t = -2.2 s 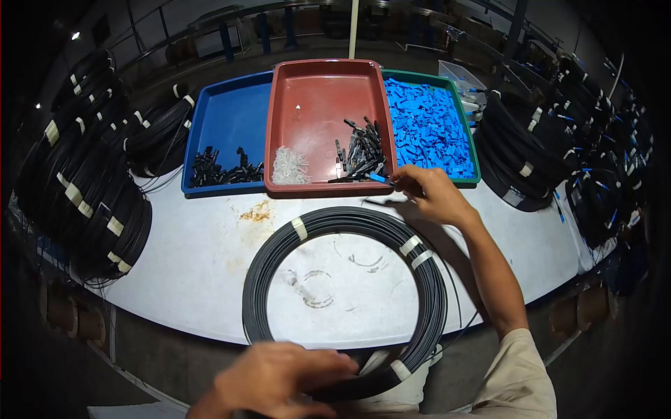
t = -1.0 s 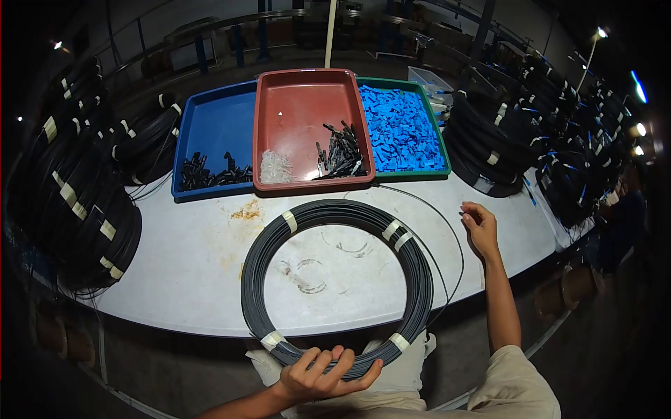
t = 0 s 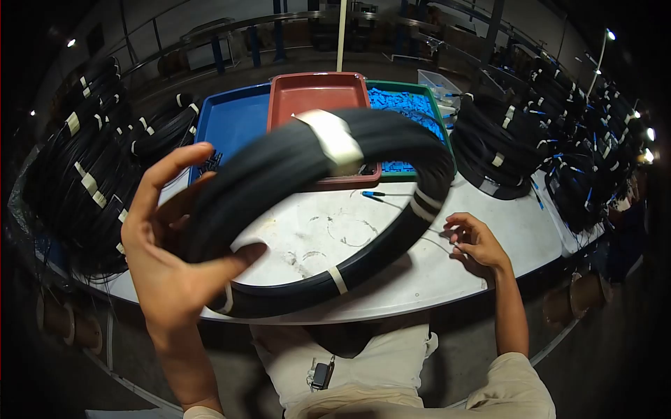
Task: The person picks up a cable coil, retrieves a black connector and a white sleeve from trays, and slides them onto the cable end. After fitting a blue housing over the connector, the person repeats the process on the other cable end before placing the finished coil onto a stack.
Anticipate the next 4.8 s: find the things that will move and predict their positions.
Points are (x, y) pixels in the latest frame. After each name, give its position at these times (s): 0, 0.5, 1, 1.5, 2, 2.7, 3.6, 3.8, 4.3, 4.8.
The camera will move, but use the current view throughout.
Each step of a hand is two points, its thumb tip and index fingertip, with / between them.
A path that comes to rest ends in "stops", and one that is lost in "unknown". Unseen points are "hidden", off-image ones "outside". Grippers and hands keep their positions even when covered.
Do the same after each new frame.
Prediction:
taped black cable coil: (318, 215) (271, 208) (318, 256) (330, 266) (328, 268) (324, 269) (312, 262) stops
left hand: (250, 244)/(193, 139) (198, 200)/(182, 170) (252, 234)/(244, 214) (267, 253)/(256, 213) (272, 238)/(266, 199) (266, 246)/(272, 210) (254, 249)/(251, 218) (213, 183)/(214, 178) (204, 156)/(215, 146) (213, 173)/(210, 168)
right hand: (454, 251)/(447, 223) (468, 218)/(449, 208) (384, 173)/(372, 176) (389, 186)/(378, 191) (392, 189)/(387, 185) (343, 171)/(343, 176) (313, 181)/(310, 182) (315, 186)/(316, 186) stops

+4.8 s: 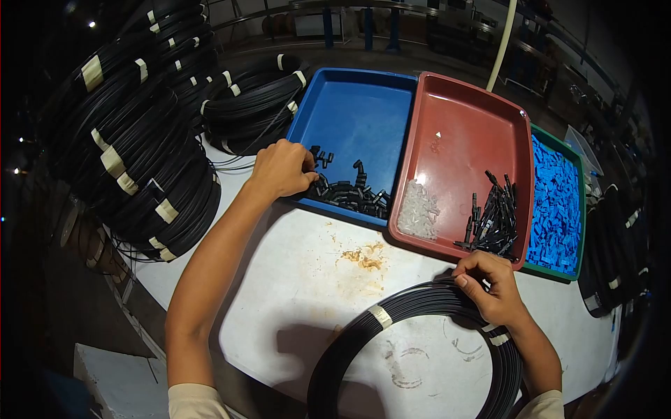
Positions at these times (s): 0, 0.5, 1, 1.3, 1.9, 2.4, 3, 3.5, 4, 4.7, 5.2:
taped black cable coil: (415, 377) (420, 379) (432, 384) (428, 386) (415, 379) (413, 374) stops
small black connector cap: hidden (328, 160) (464, 268) (463, 277) hidden hidden hidden hidden hidden hidden hidden
left hand: (310, 179)/(307, 170) (321, 169)/(320, 161) (464, 275)/(464, 261) (463, 283)/(464, 272) (296, 170)/(308, 162) (317, 173)/(335, 167) (318, 163)/(344, 155) (327, 172)/(335, 167) (339, 180)/(347, 178) (341, 172)/(344, 167) (349, 188)/(354, 180)
right hand: (457, 280)/(459, 276) (460, 279)/(462, 275) (503, 279)/(500, 276) (497, 286)/(495, 283) (482, 291)/(491, 289) (483, 289)/(492, 288) (481, 290)/(490, 290) stops

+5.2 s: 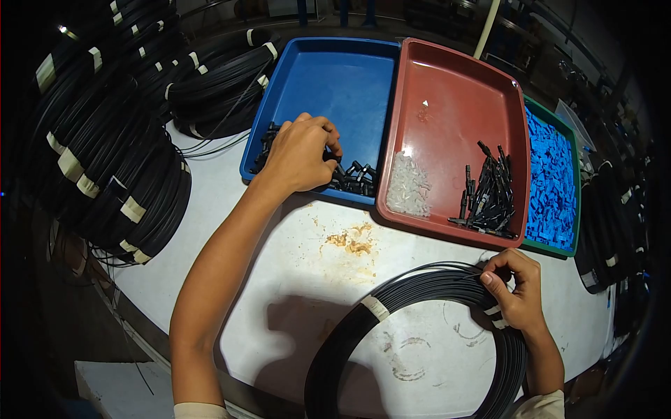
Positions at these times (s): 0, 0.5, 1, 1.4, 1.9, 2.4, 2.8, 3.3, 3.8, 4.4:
taped black cable coil: (415, 365) (419, 364) (437, 378) (447, 377) (473, 376) (470, 376) (467, 376) (473, 376) (472, 375) (477, 370)
small black connector cap: (331, 155) (368, 154) (484, 214) (488, 249) (485, 264) (486, 268) (495, 280) (493, 280) (497, 284) hidden
left hand: (330, 165)/(334, 155) (364, 165)/(366, 150) (485, 222)/(486, 206) (487, 259)/(485, 242) (480, 271)/(482, 257) (479, 275)/(483, 266) (482, 291)/(491, 283) (483, 278)/(489, 273) (486, 289)/(492, 284) (468, 193)/(481, 187)
right hand: (482, 276)/(490, 274) (488, 272)/(495, 273) (517, 251)/(518, 252) (511, 256)/(507, 254) (519, 275)/(521, 275) (515, 278)/(517, 276) (504, 283)/(507, 279) (504, 291)/(512, 273) (502, 293)/(506, 285) (500, 292)/(502, 285)

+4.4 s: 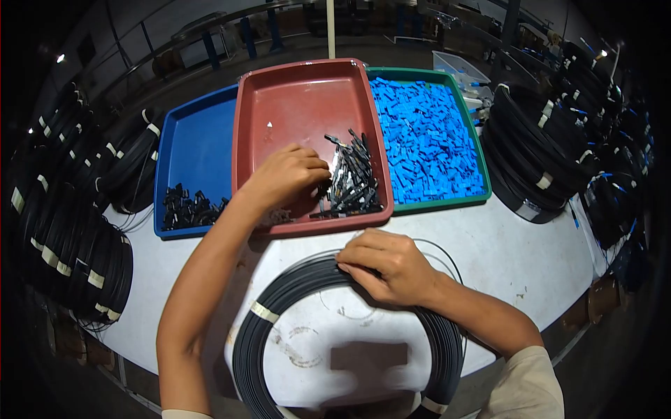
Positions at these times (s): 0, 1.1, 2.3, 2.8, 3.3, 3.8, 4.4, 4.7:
taped black cable coil: (348, 348) (341, 360) stops
long black connector body: (320, 189) (315, 231) (321, 259) (323, 260) (323, 265) (326, 266) stops
left hand: (313, 187)/(327, 176) (312, 247)/(310, 220) (318, 267)/(316, 254) (320, 266)/(316, 256) (321, 271)/(320, 256) (325, 274)/(324, 262) (319, 270)/(313, 255) (324, 275)/(321, 264)

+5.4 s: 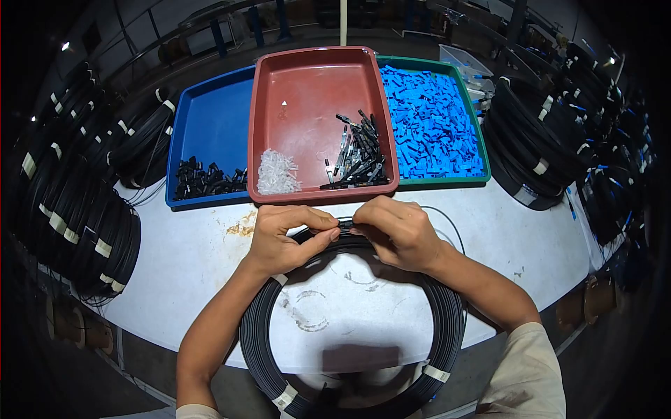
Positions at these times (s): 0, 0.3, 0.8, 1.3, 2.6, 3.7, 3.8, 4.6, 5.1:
left hand: (333, 232)/(334, 224) (339, 246)/(343, 235) (339, 246)/(343, 235) (339, 247)/(343, 238) (336, 235)/(338, 225) (333, 231)/(320, 180) (333, 232)/(320, 181) (334, 230)/(316, 206) (248, 175)/(232, 161)
right hand: (357, 233)/(359, 220) (357, 234)/(361, 224) (353, 239)/(357, 226) (356, 240)/(355, 225) (363, 233)/(359, 226) (368, 236)/(343, 225) (369, 234)/(346, 223) (358, 233)/(347, 220) (365, 229)/(351, 219)

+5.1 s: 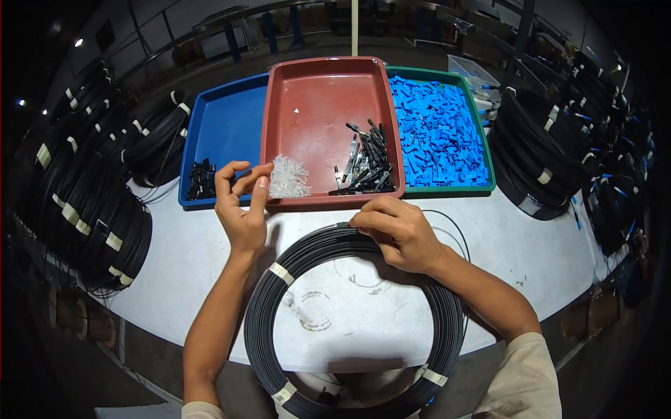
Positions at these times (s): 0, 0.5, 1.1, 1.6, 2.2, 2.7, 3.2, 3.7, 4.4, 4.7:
taped black cable coil: (353, 323) (353, 317) (342, 300) (340, 297) (339, 296) (339, 296) (341, 297) (342, 299) (352, 319) (349, 317)
long black connector body: (349, 225) (348, 226) (346, 229) (344, 231) (345, 233) (345, 233) (345, 233) (345, 233) (359, 211) (354, 218)
small translucent white sleeve: hidden hidden hidden hidden hidden hidden hidden (297, 158) (334, 216) (337, 221)
left hand: (260, 178)/(245, 164) (291, 164)/(299, 154) (294, 175)/(304, 165) (284, 172)/(297, 165) (293, 176)/(302, 172) (291, 167)/(302, 162) (296, 176)/(304, 173) (297, 163)/(292, 160) (329, 223)/(331, 215) (328, 227)/(333, 216)
right hand: (370, 234)/(357, 222) (366, 233)/(355, 223) (365, 234)/(352, 226) (365, 235)/(351, 227) (362, 237)/(351, 228) (363, 237)/(351, 228) (367, 237)/(351, 228) (366, 236)/(352, 228) (370, 218)/(368, 206) (370, 226)/(364, 217)

